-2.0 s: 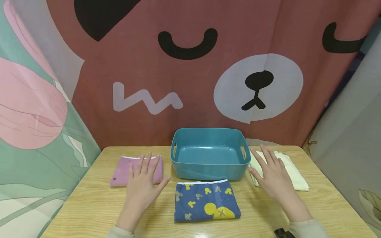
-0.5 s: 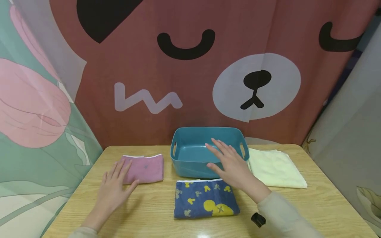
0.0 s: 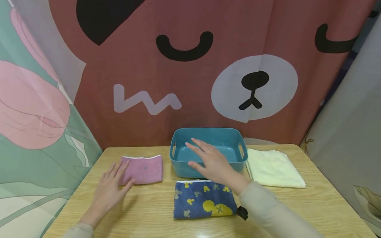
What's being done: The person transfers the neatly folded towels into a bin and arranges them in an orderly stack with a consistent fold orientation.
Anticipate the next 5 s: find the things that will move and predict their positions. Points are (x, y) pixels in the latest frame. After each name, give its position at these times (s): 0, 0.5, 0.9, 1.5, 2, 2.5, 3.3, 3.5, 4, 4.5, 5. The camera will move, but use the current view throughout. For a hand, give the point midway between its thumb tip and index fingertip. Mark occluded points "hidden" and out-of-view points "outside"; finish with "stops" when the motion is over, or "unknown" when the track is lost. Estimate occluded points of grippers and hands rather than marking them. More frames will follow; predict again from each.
left hand: (133, 171) (128, 166) (127, 163) (124, 161) (120, 163) (119, 166) (120, 169) (120, 171) (121, 175) stops
right hand: (188, 154) (165, 155) (152, 154) (143, 155) (142, 159) (150, 161) (159, 163) (160, 166) (160, 175) (160, 178) (160, 174)

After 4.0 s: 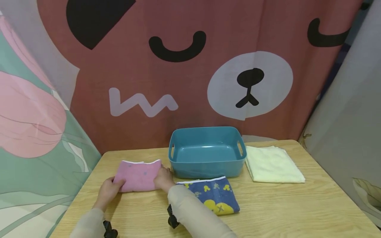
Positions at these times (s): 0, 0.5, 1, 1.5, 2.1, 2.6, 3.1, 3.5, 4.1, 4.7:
pink folded towel: (138, 177) (136, 178) (135, 179) (133, 181) (131, 184) (129, 187) (131, 188) (138, 188) (146, 189) (157, 190)
left hand: (121, 179) (120, 179) (120, 179) (118, 182) (114, 184) (112, 187) (112, 188) (116, 190) (124, 190) (134, 191)
right hand: (159, 176) (160, 179) (160, 176) (160, 176) (158, 178) (155, 179) (158, 183) (166, 183) (176, 187) (187, 188)

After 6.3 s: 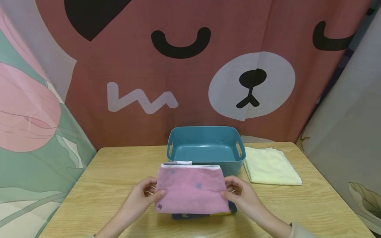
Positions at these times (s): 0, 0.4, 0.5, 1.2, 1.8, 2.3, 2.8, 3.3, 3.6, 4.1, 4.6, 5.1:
pink folded towel: (192, 189) (197, 188) (198, 188) (201, 183) (201, 176) (201, 171) (200, 165) (202, 157) (202, 154) (201, 149) (201, 143) (202, 138)
left hand: (166, 188) (171, 187) (172, 187) (177, 182) (177, 177) (177, 172) (177, 165) (179, 158) (179, 156) (180, 151) (179, 144) (182, 140)
right hand: (221, 187) (227, 188) (228, 188) (231, 182) (230, 176) (231, 169) (229, 163) (230, 154) (230, 151) (229, 145) (228, 141) (229, 136)

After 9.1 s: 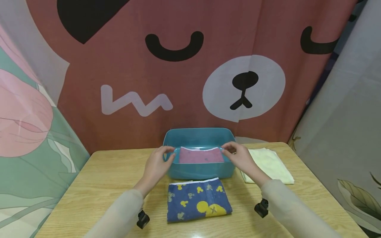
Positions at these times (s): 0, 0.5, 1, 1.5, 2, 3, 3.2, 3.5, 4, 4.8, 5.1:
left hand: (177, 153) (174, 160) (173, 171) (174, 182) (172, 189) (172, 199) (171, 199) (172, 198) (173, 200) (175, 201) (176, 203)
right hand: (223, 150) (225, 155) (227, 163) (228, 176) (229, 185) (229, 194) (229, 194) (227, 193) (225, 194) (224, 197) (224, 197)

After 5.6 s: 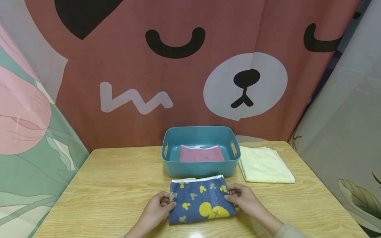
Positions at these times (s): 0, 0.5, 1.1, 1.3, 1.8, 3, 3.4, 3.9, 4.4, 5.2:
blue folded towel with yellow pattern: (201, 200) (202, 199) (204, 192) (205, 190) (205, 182) (201, 162) (200, 155) (199, 149) (201, 145) (201, 143)
left hand: (176, 203) (176, 201) (178, 193) (178, 190) (177, 184) (172, 161) (172, 155) (172, 151) (174, 146) (176, 142)
right hand: (227, 195) (230, 195) (234, 188) (235, 185) (235, 178) (233, 160) (230, 151) (230, 147) (230, 143) (229, 138)

